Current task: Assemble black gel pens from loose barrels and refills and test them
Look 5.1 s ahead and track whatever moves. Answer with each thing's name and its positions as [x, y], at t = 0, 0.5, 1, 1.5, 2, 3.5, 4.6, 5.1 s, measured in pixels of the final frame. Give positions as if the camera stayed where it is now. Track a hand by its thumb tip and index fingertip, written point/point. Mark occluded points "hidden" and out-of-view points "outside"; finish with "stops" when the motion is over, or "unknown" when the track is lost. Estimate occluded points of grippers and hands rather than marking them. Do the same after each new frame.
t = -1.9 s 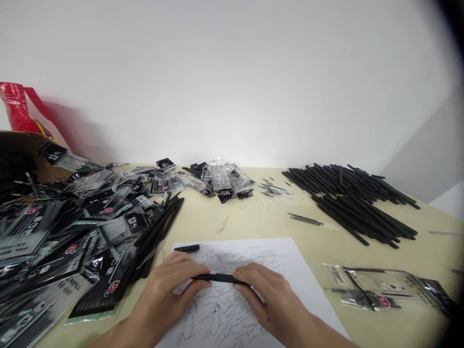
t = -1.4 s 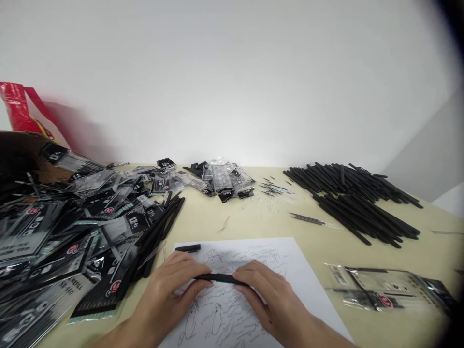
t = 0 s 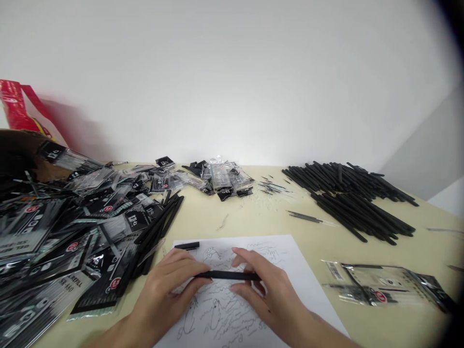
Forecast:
black gel pen: [226, 276] [225, 273] [225, 274] [226, 276] [224, 277] [224, 279] [223, 292] [243, 274]
left hand: [207, 276]/[213, 271] [204, 272]/[210, 268] [205, 274]/[211, 270] [206, 274]/[212, 269] [206, 275]/[211, 270] [194, 272]/[209, 270] [182, 291]/[208, 280] [207, 294]/[207, 241]
right hand: [240, 283]/[234, 258] [241, 278]/[238, 272] [240, 283]/[238, 276] [240, 278]/[239, 283] [239, 280]/[237, 286] [233, 280]/[244, 307] [235, 285]/[241, 317] [245, 268]/[242, 278]

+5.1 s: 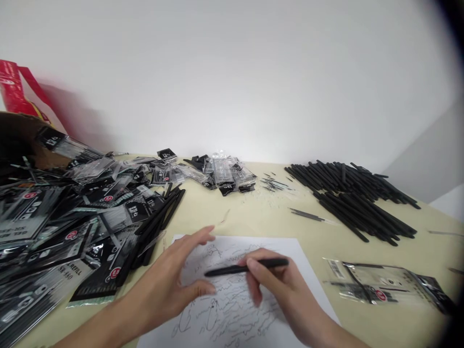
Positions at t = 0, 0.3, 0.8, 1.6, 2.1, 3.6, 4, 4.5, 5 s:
black gel pen: [246, 268] [275, 249] [275, 252] [277, 274] [281, 271] [272, 256] [273, 258] [261, 283] [263, 290]
black pen cap: [190, 239] [190, 239] [190, 239] [190, 239] [190, 239] [213, 240] [215, 246] [222, 273] [225, 280]
scribbled white paper sheet: [236, 298] [234, 294] [232, 276] [233, 272] stops
left hand: [208, 286]/[210, 234] outside/[213, 254] [185, 308]/[207, 238] [186, 306]/[206, 248] [185, 306]/[206, 250] [201, 245]/[203, 237] [203, 249]/[208, 243] [209, 276]/[220, 275] [209, 287]/[219, 282]
right hand: [249, 261]/[244, 271] [273, 229]/[276, 246] [255, 249]/[268, 260] [252, 281]/[261, 288] [255, 273]/[266, 286] [276, 257]/[261, 251] [278, 258]/[263, 254] [263, 287]/[251, 279] [266, 300]/[252, 286]

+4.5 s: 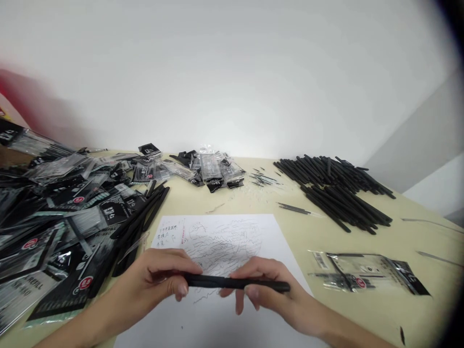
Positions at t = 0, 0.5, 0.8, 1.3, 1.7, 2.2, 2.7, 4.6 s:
black gel pen: [245, 284] [246, 291] [254, 295] [264, 208] [275, 206] [322, 195] [345, 203] hidden
black pen cap: [199, 280] [201, 290] [206, 292] [246, 197] [258, 193] hidden hidden hidden
left hand: [190, 281]/[202, 278] [191, 292]/[201, 286] [194, 293]/[203, 287] [192, 270]/[201, 254] [188, 267]/[198, 250] [147, 226]/[149, 215] [141, 218]/[140, 212] [338, 187]/[333, 189]
right hand: [247, 289]/[235, 281] [249, 303]/[234, 289] [252, 306]/[235, 290] [279, 217]/[266, 213] [281, 212]/[270, 208] [329, 188]/[319, 183] [347, 199]/[345, 198] [352, 194]/[353, 193]

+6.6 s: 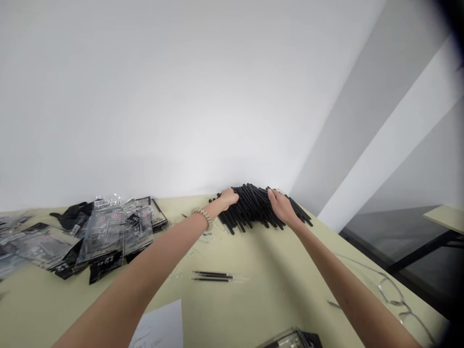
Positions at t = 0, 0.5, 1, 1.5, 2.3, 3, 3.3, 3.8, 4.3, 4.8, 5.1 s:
left hand: [243, 191]/[241, 190] [172, 260]/[177, 246] outside outside outside unknown
right hand: [266, 194]/[266, 192] [314, 322]/[292, 291] outside outside outside/[133, 347] unknown

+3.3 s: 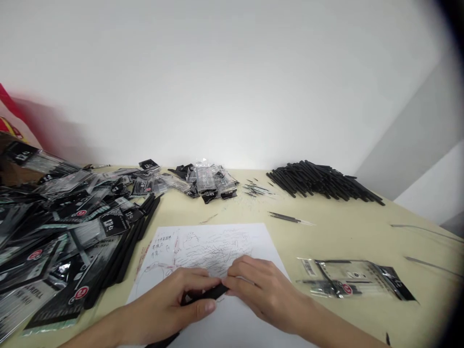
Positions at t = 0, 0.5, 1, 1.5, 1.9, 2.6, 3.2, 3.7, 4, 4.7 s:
black gel pen: [199, 302] [237, 223] [222, 243] [211, 255] [215, 257] [227, 261] [271, 220] [230, 242] [221, 254] [226, 265]
black pen cap: hidden [213, 219] [195, 245] [191, 257] [196, 260] [209, 267] [190, 249] [179, 239] [179, 231] [179, 231]
black gel pen: [185, 311] [155, 211] [155, 234] stops
left hand: [216, 298]/[233, 282] [156, 222]/[161, 208] [176, 235]/[184, 221] [191, 262]/[199, 251] [195, 264]/[204, 257] [203, 257]/[180, 284] unknown
right hand: [234, 287]/[222, 286] [260, 230]/[260, 230] [249, 243]/[252, 248] [240, 253]/[239, 266] [243, 256]/[257, 279] [253, 257]/[250, 264] [295, 221]/[285, 219] [250, 243]/[249, 253] [245, 252]/[260, 277] [242, 268]/[238, 268]

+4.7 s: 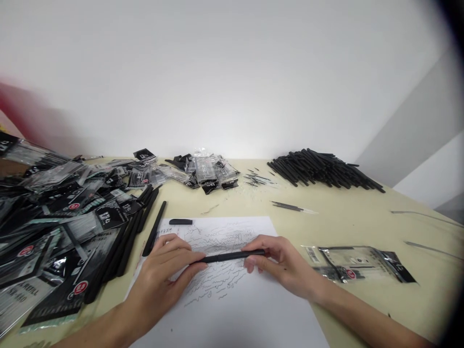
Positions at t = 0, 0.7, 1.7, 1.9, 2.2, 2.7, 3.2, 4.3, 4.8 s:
black gel pen: [231, 255] [226, 251] [226, 248] [224, 246] [225, 247] stops
left hand: [202, 261]/[208, 258] [197, 258]/[205, 255] [196, 256]/[201, 251] [195, 255]/[200, 250] [197, 255]/[200, 250] [197, 256]/[200, 252] [197, 256]/[201, 252] [196, 256]/[203, 256] [195, 254]/[195, 269]
right hand: [248, 258]/[243, 258] [249, 251]/[245, 254] [252, 251]/[246, 245] [251, 244]/[244, 246] [252, 249]/[245, 242] [253, 249]/[246, 245] [251, 245]/[253, 265] [252, 247]/[245, 245] [254, 247]/[246, 243]

